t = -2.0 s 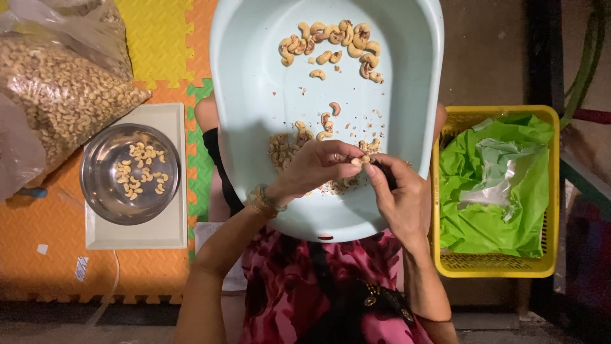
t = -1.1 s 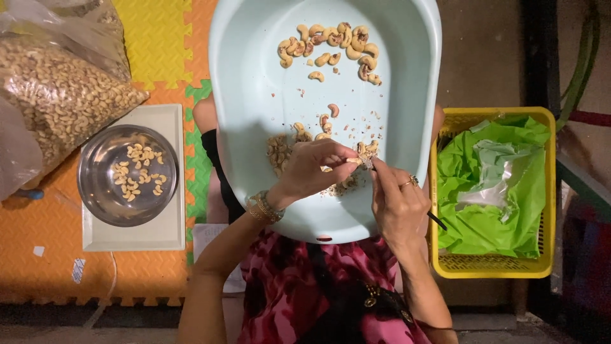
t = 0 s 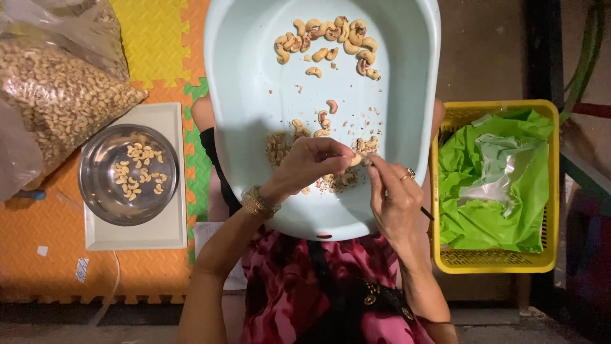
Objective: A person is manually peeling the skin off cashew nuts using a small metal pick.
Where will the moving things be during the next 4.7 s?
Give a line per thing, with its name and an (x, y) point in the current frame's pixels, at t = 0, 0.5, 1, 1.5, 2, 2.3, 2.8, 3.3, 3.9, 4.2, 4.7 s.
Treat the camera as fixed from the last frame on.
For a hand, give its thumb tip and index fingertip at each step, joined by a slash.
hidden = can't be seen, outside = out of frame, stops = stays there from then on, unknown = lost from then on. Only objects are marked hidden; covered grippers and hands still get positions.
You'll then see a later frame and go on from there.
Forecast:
small metal pick with black handle: (397, 187) (384, 170) (389, 166) (389, 179) (394, 189) (396, 192) (392, 194) (381, 172) (392, 167) (395, 188) (393, 191)
pale cashew nut: (356, 160) (356, 168) (360, 161) (353, 150) (141, 130) hidden hidden hidden hidden hidden hidden
pale cashew nut: (297, 125) (297, 125) (297, 125) (297, 125) (297, 125) (297, 125) (297, 125) (342, 149) (364, 163) (360, 158) (359, 155)
left hand: (348, 165)/(351, 160) (351, 160)/(354, 174) (351, 167)/(358, 166) (339, 150)/(349, 155) (147, 141)/(139, 139) (131, 160)/(104, 159) (292, 133)/(297, 117) (338, 153)/(336, 144) (359, 174)/(365, 159) (354, 168)/(357, 154) (353, 169)/(353, 151)
right hand: (374, 169)/(368, 159) (361, 172)/(361, 163) (382, 152)/(370, 158) (381, 158)/(370, 152) (390, 168)/(378, 162) (393, 170)/(382, 164) (388, 173)/(378, 166) (365, 169)/(366, 157) (375, 167)/(374, 161) (384, 171)/(376, 160) (370, 175)/(365, 163)

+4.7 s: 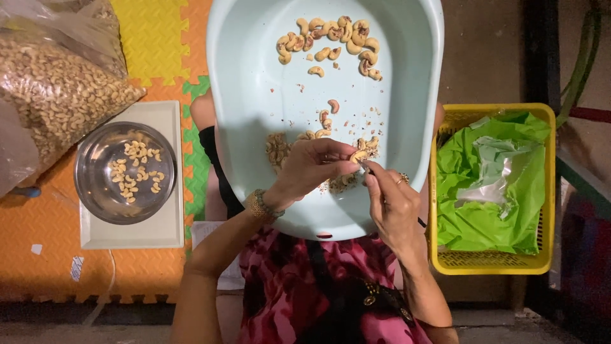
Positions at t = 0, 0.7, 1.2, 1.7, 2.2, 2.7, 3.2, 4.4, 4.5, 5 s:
small metal pick with black handle: (391, 192) (391, 192) (393, 192) (389, 174) (389, 172) (387, 191) (386, 180) (388, 193) (388, 193) (397, 187)
pale cashew nut: (358, 156) (357, 155) (354, 160) (356, 161) (361, 165) (353, 156) (363, 171) (357, 159) (357, 159) (359, 169)
left hand: (352, 170)/(351, 152) (352, 170)/(350, 154) (351, 169)/(350, 155) (346, 161)/(355, 152) (347, 168)/(358, 161) (340, 151)/(352, 157) (352, 176)/(362, 167) (346, 162)/(354, 162) (347, 162)/(355, 162) (348, 170)/(356, 170)
right hand: (369, 176)/(364, 164) (370, 175)/(365, 164) (371, 171)/(367, 160) (371, 169)/(370, 157) (380, 164)/(369, 157) (371, 176)/(365, 163) (368, 175)/(369, 164) (369, 177)/(365, 167) (369, 177)/(365, 167) (382, 166)/(374, 157)

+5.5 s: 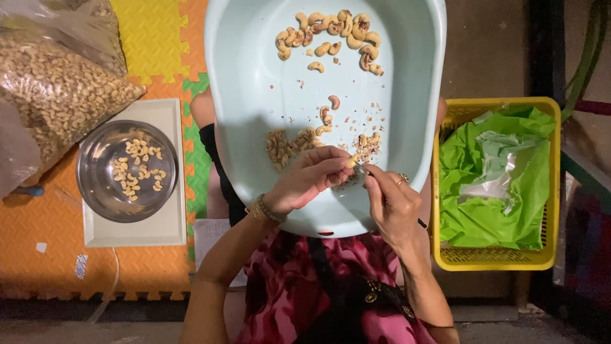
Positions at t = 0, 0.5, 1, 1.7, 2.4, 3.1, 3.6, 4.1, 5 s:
small metal pick with black handle: (391, 194) (389, 193) (391, 188) (388, 193) (390, 189) (398, 181) (400, 191) (397, 184) (390, 182)
cashew nut with brown skin patches: (324, 112) (324, 112) (324, 112) (324, 112) (324, 112) (324, 112) (324, 112) (323, 115) (349, 165)
left hand: (341, 159)/(348, 160) (341, 161)/(348, 160) (342, 167)/(348, 167) (339, 155)/(348, 150) (343, 159)/(350, 157) (126, 156)/(100, 151) (305, 139)/(309, 133) (328, 141)/(337, 129) (343, 175)/(349, 156)
right hand: (368, 177)/(364, 168) (365, 174)/(362, 164) (372, 166)/(367, 158) (367, 176)/(363, 165) (368, 169)/(368, 159) (383, 164)/(382, 153) (381, 166)/(376, 160) (380, 165)/(376, 159) (378, 170)/(369, 160)

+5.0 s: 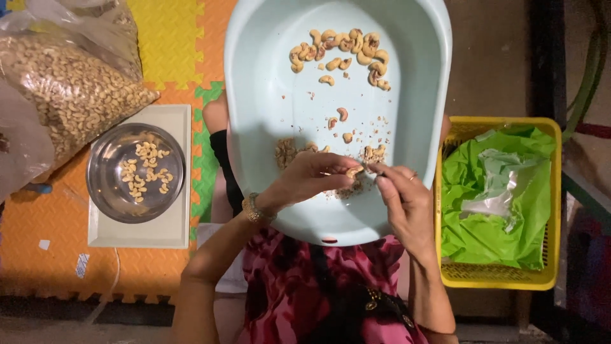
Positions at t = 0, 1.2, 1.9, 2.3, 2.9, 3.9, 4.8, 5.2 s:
right hand: (382, 179)/(374, 169) (372, 189)/(363, 179) (370, 187)/(355, 190) (375, 184)/(365, 173) (369, 184)/(358, 176) (371, 182)/(364, 170) (375, 186)/(362, 179) (366, 187)/(361, 175)

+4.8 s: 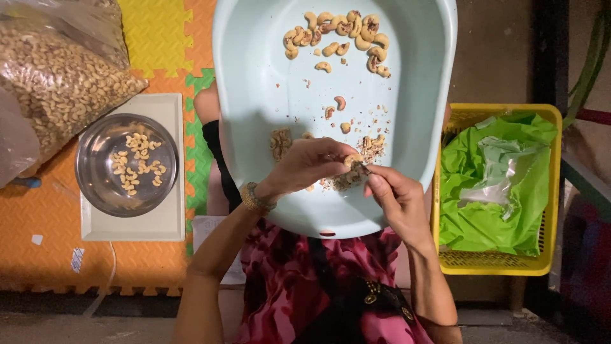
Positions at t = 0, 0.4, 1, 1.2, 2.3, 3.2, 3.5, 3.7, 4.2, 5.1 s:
right hand: (373, 178)/(360, 170) (364, 178)/(359, 166) (363, 180)/(358, 169) (363, 179)/(357, 169) (364, 174)/(360, 164) (363, 171)/(360, 163) (361, 167)/(361, 160) (364, 166)/(364, 158) (361, 173)/(359, 165) (363, 172)/(359, 164)

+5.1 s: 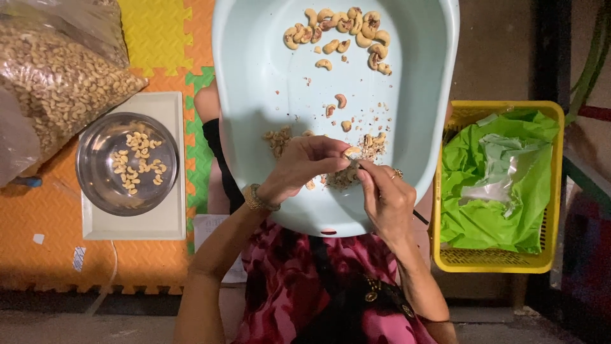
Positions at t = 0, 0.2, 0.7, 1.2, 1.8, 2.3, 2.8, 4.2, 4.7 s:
small metal pick with black handle: (389, 191) (388, 191) (388, 190) (389, 190) (380, 175) (380, 174) (378, 170) (393, 194) (393, 191)
cashew nut with brown skin patches: (350, 152) (351, 153) (350, 155) (352, 156) (352, 159) (348, 158) (354, 164) stops
left hand: (346, 167)/(346, 150) (344, 167)/(347, 151) (346, 171)/(346, 153) (347, 171)/(345, 156) (346, 167)/(349, 153) (341, 160)/(345, 148) (349, 179)/(354, 155) stops
right hand: (362, 171)/(358, 163) (361, 171)/(358, 163) (367, 172)/(363, 164) (361, 169)/(360, 162) (357, 171)/(359, 165) (364, 169)/(360, 167) (357, 166)/(356, 165) (363, 178)/(360, 171) (375, 177)/(368, 170)

